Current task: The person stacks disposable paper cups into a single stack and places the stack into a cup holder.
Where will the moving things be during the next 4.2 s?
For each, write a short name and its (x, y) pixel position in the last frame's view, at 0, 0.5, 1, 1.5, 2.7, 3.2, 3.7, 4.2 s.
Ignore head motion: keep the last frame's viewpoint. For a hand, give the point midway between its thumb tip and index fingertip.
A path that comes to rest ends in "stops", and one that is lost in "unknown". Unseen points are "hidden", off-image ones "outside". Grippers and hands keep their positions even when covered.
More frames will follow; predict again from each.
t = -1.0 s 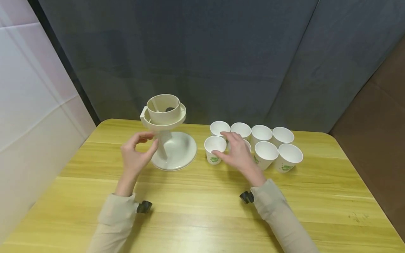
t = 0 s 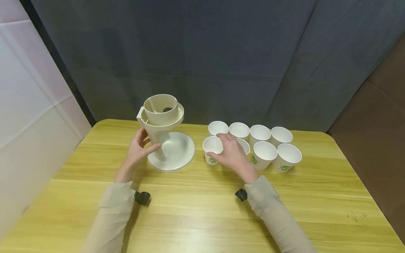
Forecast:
cream plastic cup holder: (163, 131) (163, 131) (163, 131) (162, 132) (163, 141) stops
white paper cup with green logo: (213, 150) (212, 150) (211, 150) (211, 154) (217, 167) (220, 171) stops
left hand: (147, 135) (148, 135) (149, 134) (149, 136) (149, 146) (149, 148) (141, 148) (142, 165)
right hand: (204, 145) (204, 145) (204, 147) (203, 150) (208, 164) (212, 168) (215, 166) (223, 163)

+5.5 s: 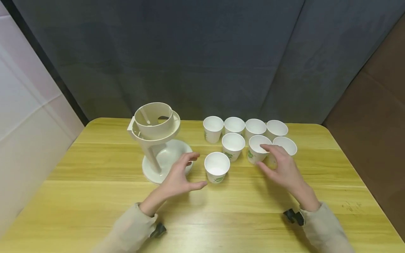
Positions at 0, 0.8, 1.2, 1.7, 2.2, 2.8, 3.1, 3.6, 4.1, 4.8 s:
white paper cup with green logo: (285, 148) (285, 148) (285, 148) (283, 150) (283, 150) (283, 150) (284, 151) (283, 157) (279, 163) (266, 168)
left hand: (194, 168) (204, 166) (206, 166) stops
right hand: (250, 154) (277, 145) (278, 146) (276, 145) (274, 145) (274, 145) (275, 146) (274, 153) (270, 160) (258, 164)

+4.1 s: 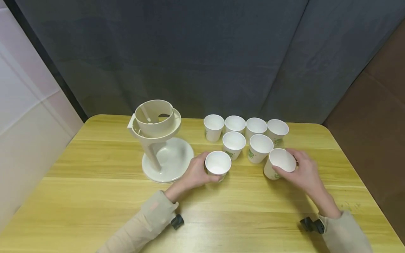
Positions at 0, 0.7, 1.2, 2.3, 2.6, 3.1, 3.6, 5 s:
white paper cup with green logo: (280, 163) (268, 168) (254, 157) (223, 150) (220, 155) (219, 159) (218, 161) (219, 162)
right hand: (271, 160) (259, 164) (244, 154) (213, 146) (210, 151) (208, 157) (207, 159) (227, 154)

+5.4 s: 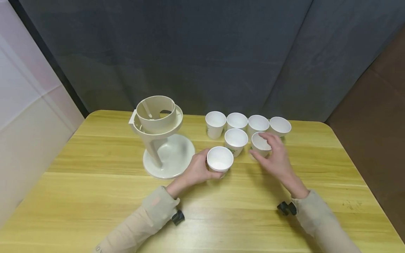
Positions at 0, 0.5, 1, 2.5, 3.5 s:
white paper cup with green logo: (261, 145) (261, 145) (261, 145) (256, 151) (230, 143)
right hand: (246, 143) (252, 140) (252, 138) (247, 147) (221, 142)

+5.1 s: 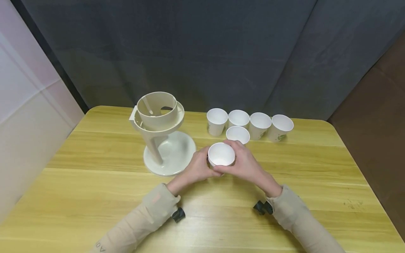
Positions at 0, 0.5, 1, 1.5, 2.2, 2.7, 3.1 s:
right hand: (211, 155) (216, 151) (232, 138) (230, 137) stops

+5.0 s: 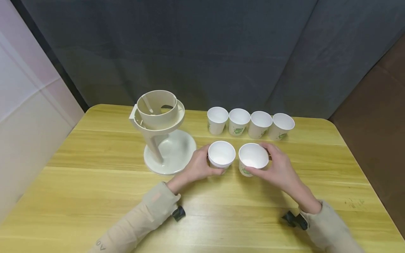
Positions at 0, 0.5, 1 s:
white paper cup with green logo: (252, 159) (254, 152) (238, 140)
right hand: (244, 157) (245, 150) (229, 139)

